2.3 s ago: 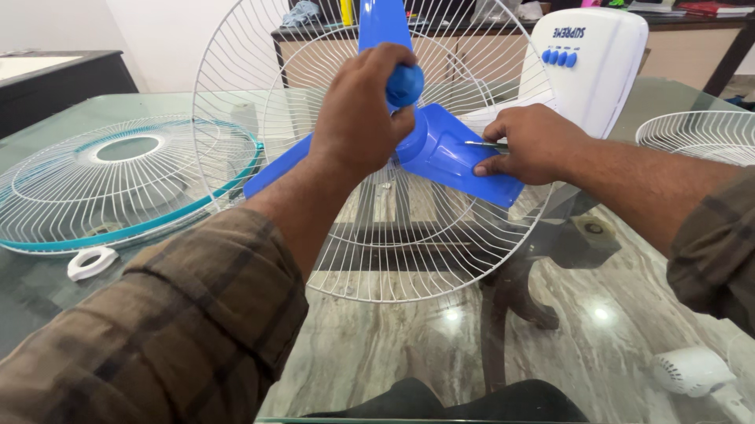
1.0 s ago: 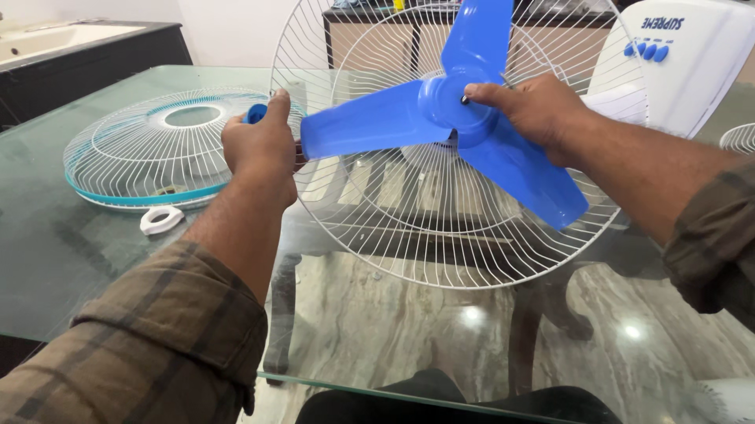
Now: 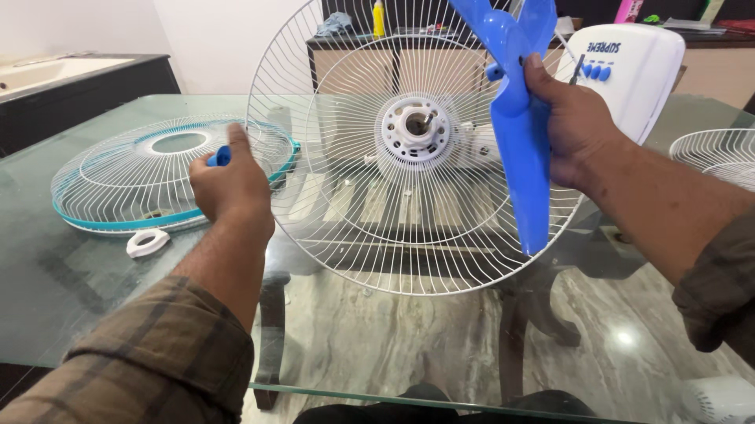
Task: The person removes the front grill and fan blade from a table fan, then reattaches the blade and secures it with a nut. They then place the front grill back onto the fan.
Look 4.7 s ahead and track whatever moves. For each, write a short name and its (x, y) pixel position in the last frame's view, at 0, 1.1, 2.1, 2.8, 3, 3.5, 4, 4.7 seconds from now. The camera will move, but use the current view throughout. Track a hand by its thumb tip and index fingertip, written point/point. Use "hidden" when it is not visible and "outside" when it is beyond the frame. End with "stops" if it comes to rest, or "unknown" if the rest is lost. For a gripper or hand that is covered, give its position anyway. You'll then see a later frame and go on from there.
blue three-wing fan blade: (517, 88) (711, 154) (597, 217) (589, 226) stops
blue blade nut: (221, 158) hidden (275, 205) (267, 203) (266, 206) (270, 204) (276, 212) (272, 211)
green screwdriver: (578, 71) outside (638, 207) (616, 204) (630, 181) (668, 118) (663, 125) (620, 221)
left hand: (235, 127)/(223, 159) (240, 176)/(263, 201) (274, 184)/(275, 193) (266, 174)/(268, 186) (257, 172)/(268, 182) (262, 184)/(284, 186) (271, 189)/(286, 192) (239, 181)/(283, 195)
right hand: (533, 55)/(508, 80) (723, 168)/(724, 202) (602, 222)/(639, 238) (597, 232)/(632, 225) (608, 181)/(655, 182) (643, 112)/(658, 126) (631, 131)/(672, 121) (581, 234)/(606, 251)

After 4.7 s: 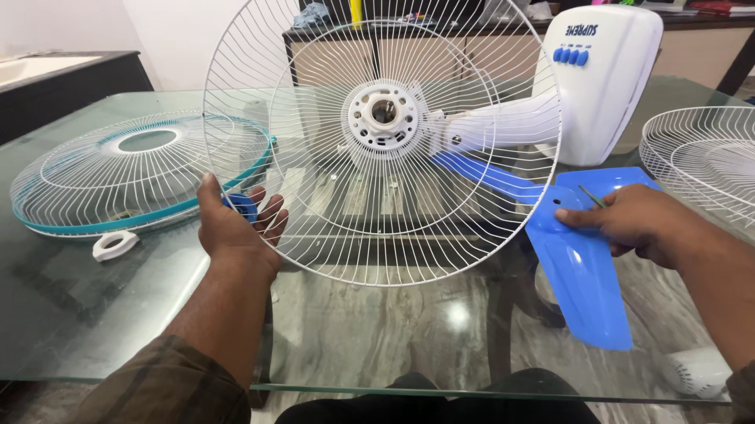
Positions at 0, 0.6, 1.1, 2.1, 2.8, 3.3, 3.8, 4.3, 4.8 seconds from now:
blue three-wing fan blade: (562, 208) (586, 214) (621, 241) (726, 142) (552, 54) (394, 102) (383, 101) (384, 113) (386, 117)
blue blade nut: (242, 207) (227, 193) (213, 181) (198, 162) (187, 149) (191, 155) (192, 162) (196, 159) (213, 160)
green screwdriver: (596, 200) (648, 201) (699, 226) outside (628, 73) (468, 100) (456, 104) (436, 124) (462, 172)
left hand: (203, 177)/(254, 190) (203, 167)/(234, 188) (234, 174)/(220, 190) (231, 161)/(213, 177) (224, 146)/(209, 151) (226, 151)/(212, 154) (227, 157)/(215, 160) (227, 158)/(216, 159) (236, 146)/(213, 153)
right hand: (558, 215)/(584, 232) (612, 225)/(623, 217) (664, 258)/(667, 249) outside (588, 80)/(600, 55) (433, 113)/(434, 95) (423, 110)/(422, 95) (410, 138)/(420, 125) (427, 180)/(443, 142)

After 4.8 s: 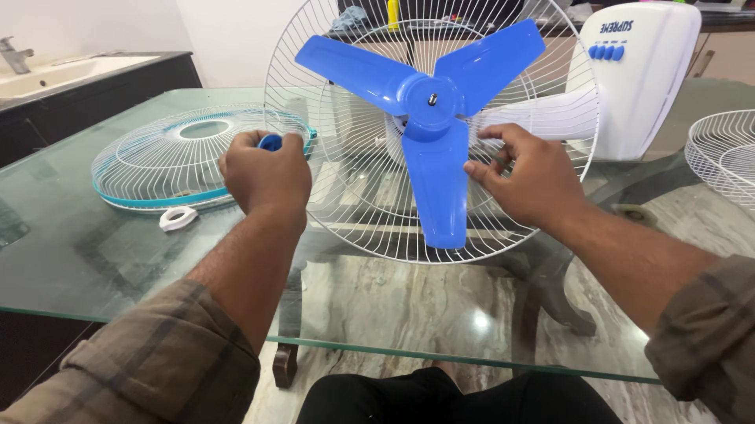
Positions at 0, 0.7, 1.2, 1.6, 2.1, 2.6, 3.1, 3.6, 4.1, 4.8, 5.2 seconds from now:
blue blade nut: (270, 144) (436, 163) (437, 153) (451, 130) (441, 118) (470, 89) (453, 121) (435, 143) (437, 133) (452, 105) (448, 115)
green screwdriver: (501, 163) (494, 192) (509, 181) (506, 173) (505, 115) (458, 165) (229, 184) (271, 222) (271, 231) stops
left hand: (290, 132)/(270, 138) (389, 91)/(439, 138) (451, 171)/(420, 108) (416, 126)/(360, 87) (475, 182)/(482, 176) (440, 199)/(444, 178) (245, 202)/(236, 208) (275, 239)/(252, 234) (411, 123)/(422, 136) (451, 121)/(451, 111) (436, 119)/(444, 122)
right hand: (467, 169)/(484, 134) (446, 160)/(440, 174) (462, 138)/(440, 135) (473, 129)/(459, 138) (443, 127)/(455, 113) (487, 86)/(490, 91) (461, 122)/(466, 114) (444, 159)/(472, 96) (454, 148)/(471, 56) (460, 113)/(464, 105) (459, 127)/(469, 89)

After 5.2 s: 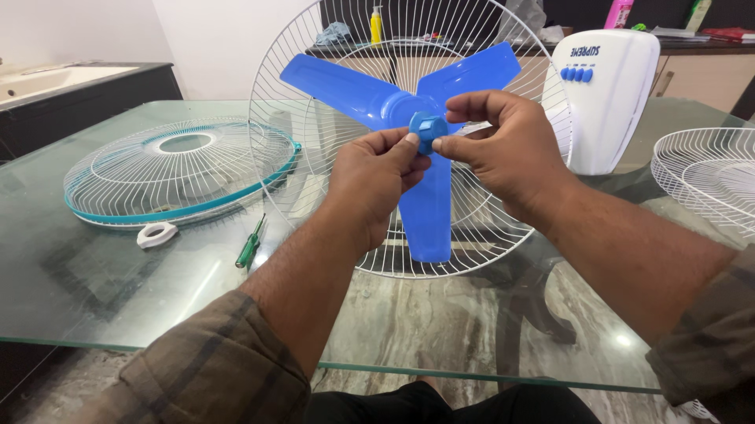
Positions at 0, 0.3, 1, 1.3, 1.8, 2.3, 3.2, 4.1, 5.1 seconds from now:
blue blade nut: (427, 132) (425, 132) (427, 139) (431, 139) (433, 133) (431, 136) (423, 110) stops
left hand: (415, 136)/(423, 138) (412, 138)/(422, 140) (412, 132)/(422, 137) (417, 134)/(423, 130) (423, 138)/(430, 134) (416, 139)/(424, 141) (382, 140)/(380, 138) (407, 148)/(405, 92) (408, 156)/(398, 99)
right hand: (437, 144)/(446, 108) (431, 161)/(441, 107) (437, 158)/(435, 129) (430, 152)/(446, 133) (432, 143)/(448, 130) (430, 150)/(441, 126) (425, 122)/(431, 94) (439, 126)/(466, 87) (444, 123)/(456, 80)

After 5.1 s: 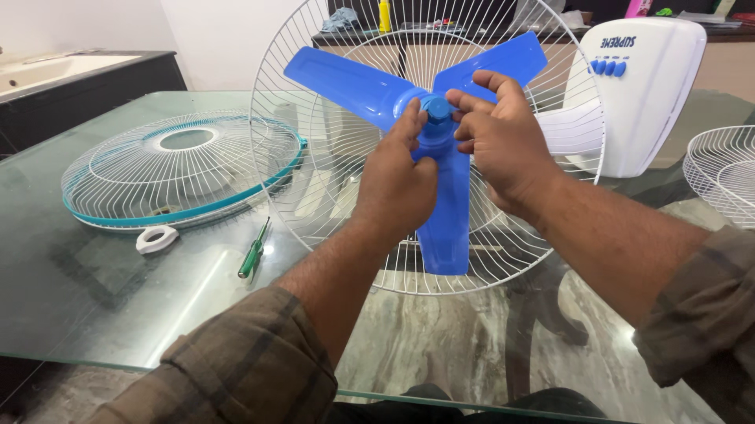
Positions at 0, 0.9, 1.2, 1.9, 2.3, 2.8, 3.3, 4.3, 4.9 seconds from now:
left hand: (421, 160)/(411, 98) (428, 140)/(408, 77) (437, 168)/(418, 106) (421, 142)/(401, 85) (433, 174)/(416, 116) (441, 161)/(430, 109) (443, 162)/(425, 107) (440, 151)/(417, 94) (435, 153)/(413, 93)
right hand: (460, 125)/(474, 77) (458, 136)/(477, 95) (462, 120)/(472, 76) (490, 113)/(488, 80) (484, 119)/(467, 89) (475, 108)/(457, 85) (471, 113)/(449, 92) (495, 110)/(470, 99) (493, 112)/(463, 106)

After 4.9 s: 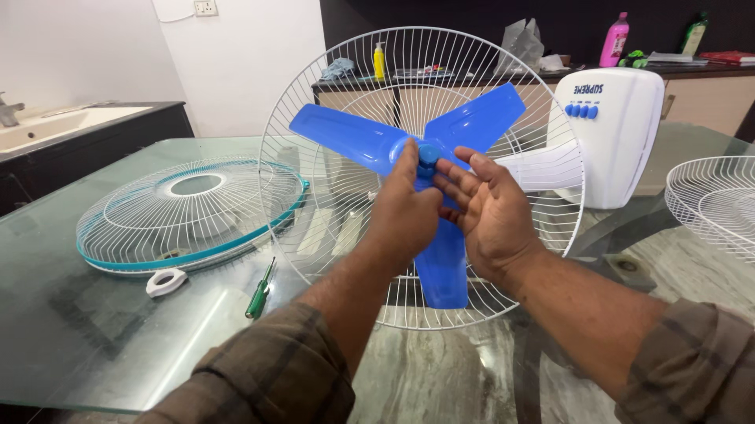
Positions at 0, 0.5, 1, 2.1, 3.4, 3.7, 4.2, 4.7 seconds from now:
left hand: (431, 196)/(409, 142) (420, 165)/(398, 133) (428, 174)/(442, 165) (395, 136)/(418, 139) (396, 146)/(416, 144) (433, 169)/(455, 158) (405, 148)/(433, 150) (390, 132)/(416, 132)
right hand: (481, 160)/(455, 153) (520, 139)/(469, 147) (545, 107)/(465, 125) (511, 150)/(451, 156) (516, 143)/(455, 154) (518, 118)/(450, 134) (512, 142)/(456, 152) (514, 130)/(461, 145)

